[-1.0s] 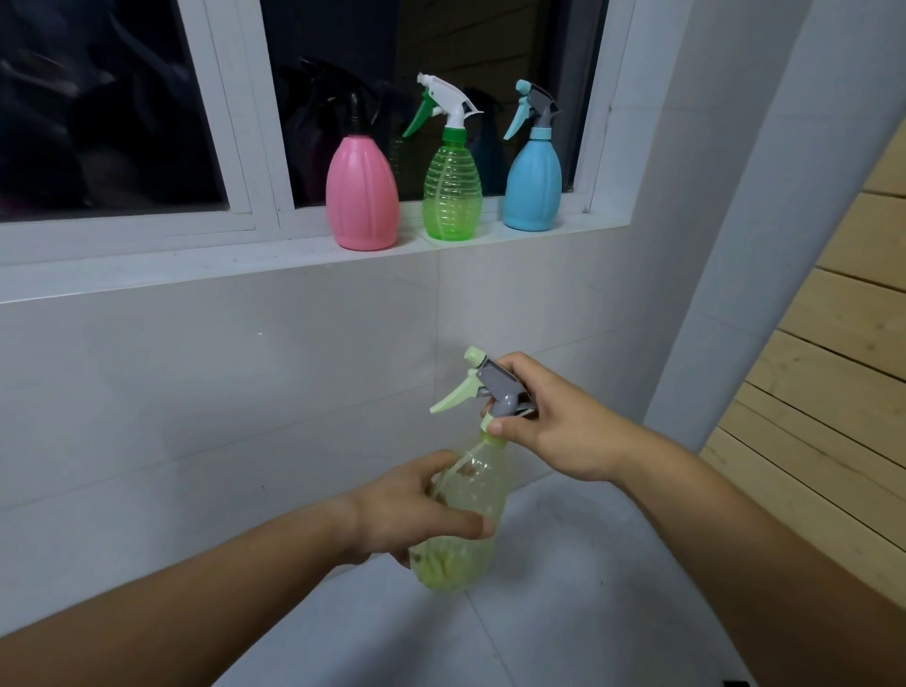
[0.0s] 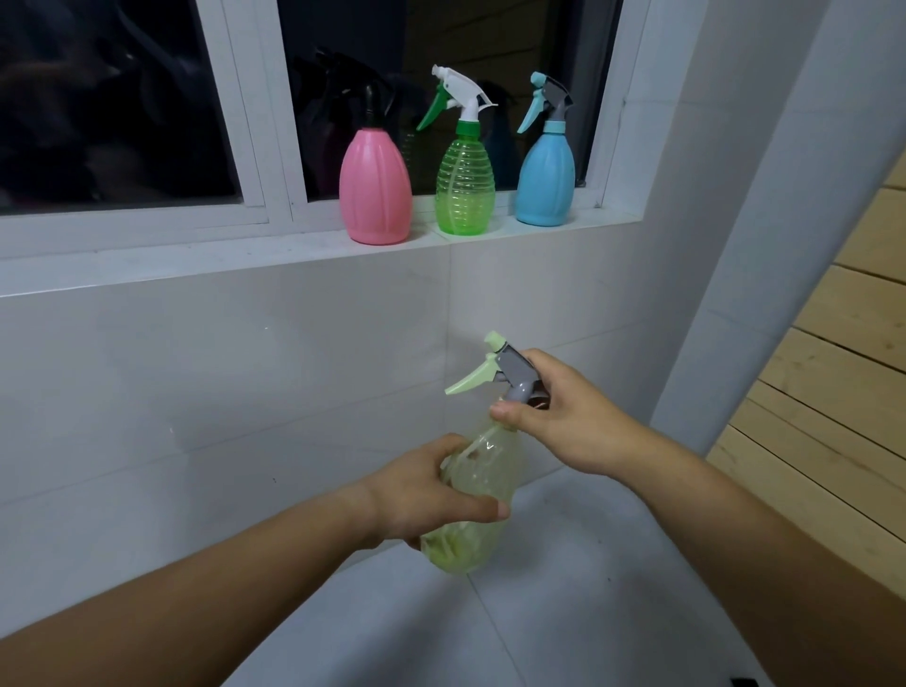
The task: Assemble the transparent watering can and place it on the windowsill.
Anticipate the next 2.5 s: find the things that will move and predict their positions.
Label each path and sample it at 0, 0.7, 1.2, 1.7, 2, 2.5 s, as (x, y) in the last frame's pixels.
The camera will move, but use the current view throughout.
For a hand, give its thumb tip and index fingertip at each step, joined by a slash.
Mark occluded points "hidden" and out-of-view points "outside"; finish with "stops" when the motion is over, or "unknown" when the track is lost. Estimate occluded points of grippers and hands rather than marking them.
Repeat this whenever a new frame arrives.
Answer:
transparent yellowish spray bottle with gray and pale green head: (477, 482) (482, 458) (494, 459) (427, 360) (321, 219) (253, 144)
left hand: (508, 511)/(491, 459) (516, 497)/(477, 443) (505, 485)/(504, 445) (455, 384)/(432, 354) (326, 251)/(324, 213) (266, 169)/(244, 150)
right hand: (487, 404)/(490, 372) (494, 404)/(492, 383) (504, 397)/(499, 368) (471, 372)/(473, 339) (367, 258)/(364, 225) (288, 161)/(268, 142)

